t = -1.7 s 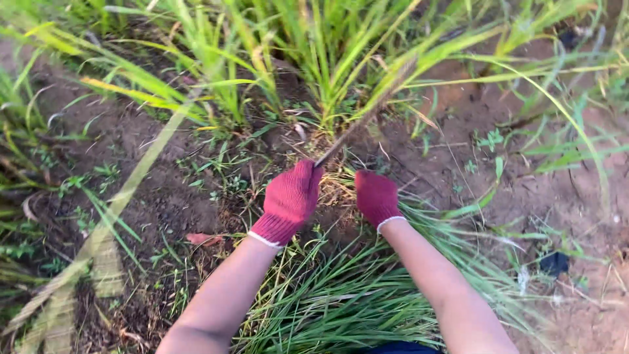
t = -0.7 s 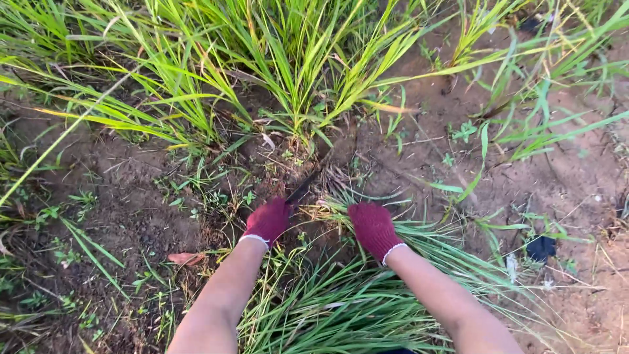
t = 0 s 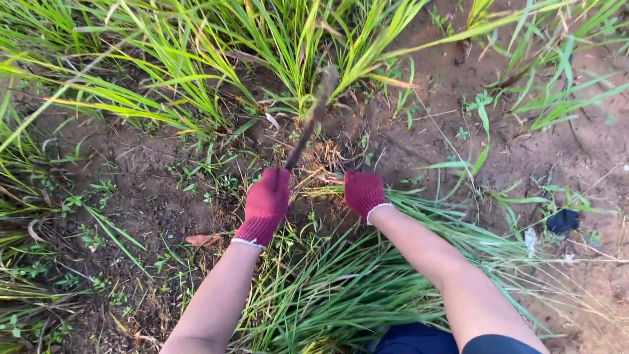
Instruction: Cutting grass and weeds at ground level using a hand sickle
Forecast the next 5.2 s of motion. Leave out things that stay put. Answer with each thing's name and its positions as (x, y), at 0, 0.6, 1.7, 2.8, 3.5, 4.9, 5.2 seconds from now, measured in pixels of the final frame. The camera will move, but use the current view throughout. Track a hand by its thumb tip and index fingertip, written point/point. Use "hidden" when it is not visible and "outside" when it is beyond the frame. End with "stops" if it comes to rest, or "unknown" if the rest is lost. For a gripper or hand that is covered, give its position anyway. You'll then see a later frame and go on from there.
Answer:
curved metal sickle: (306, 135) (304, 190) (332, 191) (367, 205) (366, 218) (336, 238) (351, 127)
bunch of long green grass: (428, 218) (444, 244) (452, 271) (432, 259) (432, 259) (408, 257) (413, 253)
left hand: (291, 177)/(285, 189) (281, 214)/(273, 219) (311, 208)/(304, 219) (342, 223)/(334, 226) (345, 234)/(333, 236) (329, 236)/(329, 232) (339, 162)/(335, 168)
right hand: (350, 189)/(352, 193) (364, 231)/(367, 239) (363, 278)/(362, 264) (397, 225)/(406, 221) (420, 200)/(423, 203) (401, 222)/(406, 225) (412, 231)/(415, 234)

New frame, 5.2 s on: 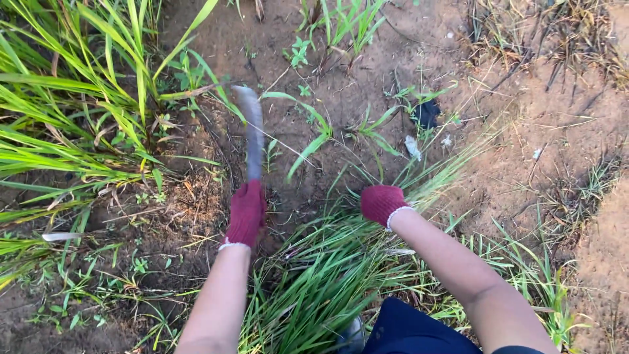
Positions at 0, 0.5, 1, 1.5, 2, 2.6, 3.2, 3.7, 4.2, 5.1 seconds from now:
curved metal sickle: (255, 149) (287, 144) (331, 175) (321, 160) (291, 173) (133, 319) (196, 263) (103, 275) (144, 264) (178, 255)
bunch of long green grass: (378, 224) (367, 216) (367, 216) (374, 220) (377, 226) (371, 262) hidden hidden hidden hidden
bunch of long green grass: hidden hidden hidden hidden hidden hidden (143, 169) (269, 182) (283, 199) (275, 184)
small broad-bladed weed: (320, 133) (338, 118) (344, 119) (377, 125) (377, 125) (377, 125) hidden hidden hidden hidden
left hand: (265, 190)/(264, 196) (286, 183)/(286, 193) (309, 195)/(303, 198) (298, 184)/(293, 195) (281, 193)/(278, 204) outside (209, 290)/(211, 282) (124, 293)/(133, 299) (135, 295)/(135, 304) (172, 292)/(171, 301)
right hand: (367, 204)/(371, 204) (370, 155)/(368, 158) (364, 159)/(367, 155) (376, 201)/(377, 199) (342, 217)/(356, 206) (316, 228)/(320, 218) (175, 248)/(155, 236) (209, 210)/(215, 211) (206, 215)/(217, 210) (234, 221)/(233, 223)

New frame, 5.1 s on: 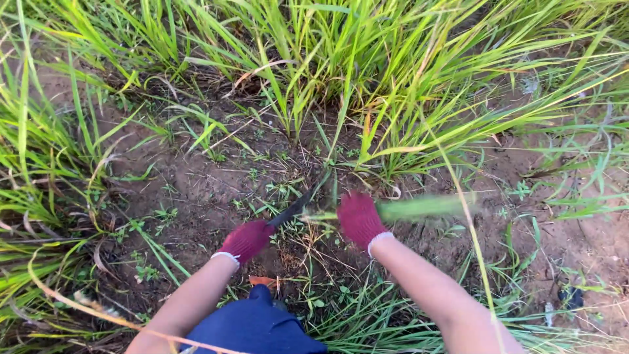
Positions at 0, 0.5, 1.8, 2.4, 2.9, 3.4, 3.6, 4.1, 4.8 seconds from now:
curved metal sickle: (293, 208) (327, 165) (289, 174) (279, 173) (306, 199) (303, 177) (309, 116) (337, 188) (333, 211)
bunch of long green grass: (403, 209) (435, 235) (463, 271) (434, 165) (437, 207) (428, 174) (434, 191) (436, 218) (437, 228)
yellow-green grass clump: (403, 133) (403, 133) (403, 133) (429, 122) (393, 121) (424, 112) (414, 119) stops
left hand: (274, 230)/(265, 236) (290, 198)/(286, 194) (299, 211)/(295, 223) (260, 193)/(250, 198) (293, 222)/(283, 231) (295, 196)/(285, 208) (296, 159)/(299, 167) (316, 210)/(313, 215) (314, 228)/(322, 220)
right hand: (344, 215)/(342, 215) (366, 225)/(370, 230) (392, 264)/(391, 262) (355, 186)/(360, 192) (358, 213)/(365, 210) (360, 168)/(363, 168) (367, 196)/(367, 196) (377, 227)/(376, 224) (378, 234)/(375, 224)

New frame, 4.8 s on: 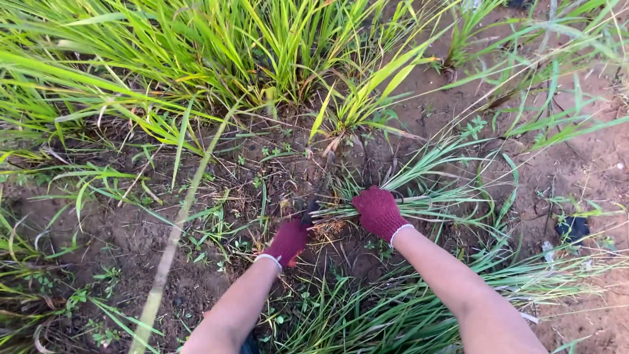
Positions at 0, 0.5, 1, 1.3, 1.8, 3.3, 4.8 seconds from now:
curved metal sickle: (313, 205) (310, 181) (305, 172) (299, 159) (326, 196) (302, 75) (300, 169)
bunch of long green grass: (418, 195) (421, 193) (421, 195) (420, 196) (423, 193) (422, 193) (411, 217)
left hand: (299, 226)/(305, 217) (295, 216)/(293, 215) (301, 208)/(299, 220) (293, 215)/(295, 210) (314, 236)/(305, 235) (295, 135)/(294, 141) (277, 205)/(276, 203)
right hand: (364, 214)/(359, 206) (368, 216)/(362, 209) (369, 215)/(365, 210) (369, 216)/(366, 212) (375, 220)/(371, 221) (352, 155)/(354, 161) (350, 203)/(357, 204)

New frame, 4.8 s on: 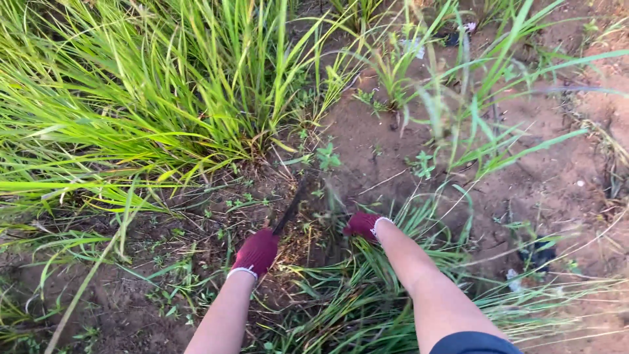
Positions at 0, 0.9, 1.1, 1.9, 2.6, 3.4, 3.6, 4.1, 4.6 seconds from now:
curved metal sickle: (292, 207) (309, 190) (288, 163) (325, 213) (285, 158) (327, 202) (277, 164) (297, 175) (310, 182)
bunch of long green grass: (408, 241) (425, 251) (426, 260) (422, 266) (421, 260) (428, 258) (427, 260) (431, 252) (431, 252)
left hand: (273, 246)/(273, 244) (295, 212)/(295, 211) (292, 197)/(291, 208) (302, 209)/(301, 232) (294, 193)/(292, 203) (306, 221)/(301, 226) (286, 196)/(285, 205) (292, 200)/(289, 209) (307, 203)/(303, 212)
right hand: (346, 233)/(353, 233) (367, 248)/(374, 252) (371, 264)/(376, 259) (362, 275)/(367, 271) (360, 267)/(364, 261) (370, 264)/(374, 265) (370, 267)/(374, 267) (357, 247)/(361, 234) (368, 224)/(366, 223)

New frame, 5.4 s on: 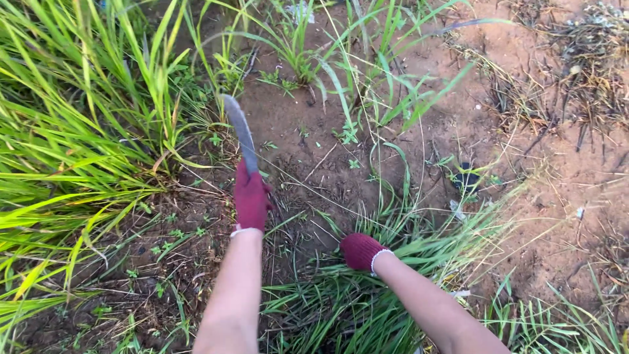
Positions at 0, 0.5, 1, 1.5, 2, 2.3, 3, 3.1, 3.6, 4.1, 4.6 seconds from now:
curved metal sickle: (245, 143) (328, 179) (320, 170) (305, 162) (344, 184) (335, 199) (342, 181) (319, 150) (338, 167) (347, 188) (326, 167)
bunch of long green grass: (398, 234) (398, 246) (392, 248) (397, 244) (407, 242) hidden hidden hidden hidden hidden hidden
small green grass tuft: (413, 106) (413, 106) (413, 106) (413, 106) (413, 106) (413, 106) (416, 175) (412, 180) (401, 189) (430, 193) (391, 244)
left hand: (257, 172)/(258, 170) (308, 206)/(309, 197) (307, 189)/(310, 180) (311, 200)/(308, 185) (329, 209)/(332, 198) (310, 219)/(311, 211) (322, 203)/(324, 193) (311, 188)/(308, 178) (321, 191)/(316, 178) (326, 213)/(329, 200) (307, 200)/(306, 185)
right hand: (348, 257)/(350, 255) (345, 262)/(341, 265) (346, 266)/(341, 270) (345, 256)/(343, 257) (344, 218)/(349, 215) (359, 163)/(350, 154) (374, 191)/(376, 197) (370, 196)/(372, 201) (372, 219)/(370, 217) (378, 211)/(373, 204) (386, 235)/(390, 245)

